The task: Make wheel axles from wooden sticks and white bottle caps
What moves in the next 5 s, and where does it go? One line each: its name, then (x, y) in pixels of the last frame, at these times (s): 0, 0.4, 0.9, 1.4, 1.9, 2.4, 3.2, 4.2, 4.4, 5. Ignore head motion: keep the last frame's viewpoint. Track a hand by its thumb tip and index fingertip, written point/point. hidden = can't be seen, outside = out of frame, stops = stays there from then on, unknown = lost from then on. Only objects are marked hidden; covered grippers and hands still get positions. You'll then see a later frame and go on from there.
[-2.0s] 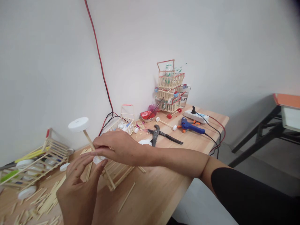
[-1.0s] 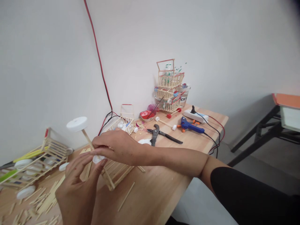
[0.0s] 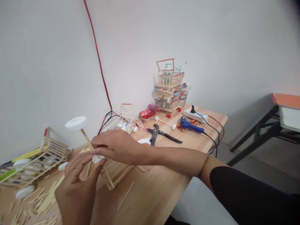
wooden stick with white cap wheel: (82, 130) (82, 130) (82, 130) (82, 130) (82, 130) (82, 130) (82, 130) (86, 131) stops

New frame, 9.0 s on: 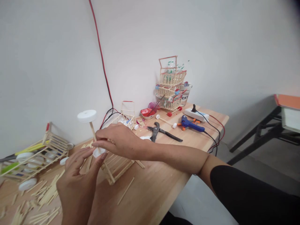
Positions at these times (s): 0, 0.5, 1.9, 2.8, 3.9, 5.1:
wooden stick with white cap wheel: (91, 124) (90, 124) (89, 121) (86, 123) (58, 119) (59, 119)
small white bottle cap: (99, 152) (99, 152) (97, 151) (98, 152) (91, 150) (88, 151)
left hand: (103, 154)/(96, 150) (103, 154)/(96, 150) (100, 154)/(94, 150) (101, 154)/(93, 149) (96, 150)/(84, 142) (93, 151)/(83, 148)
right hand: (92, 141)/(104, 146) (91, 143)/(104, 146) (89, 144)/(103, 145) (89, 146)/(103, 146) (76, 147)/(92, 150) (73, 147)/(89, 149)

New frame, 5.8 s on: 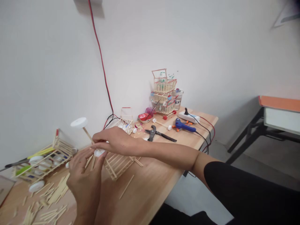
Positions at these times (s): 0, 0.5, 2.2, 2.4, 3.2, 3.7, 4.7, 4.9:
wooden stick with white cap wheel: (84, 129) (93, 132) (93, 133) (93, 132) (93, 133) (93, 131) (93, 131) (96, 131)
right hand: (90, 147)/(103, 147) (98, 144)/(108, 146) stops

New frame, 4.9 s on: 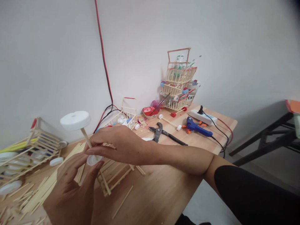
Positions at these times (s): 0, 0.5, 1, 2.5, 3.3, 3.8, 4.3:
wooden stick with white cap wheel: (82, 129) (77, 132) (74, 132) (73, 132) (73, 131) (76, 128) (77, 124)

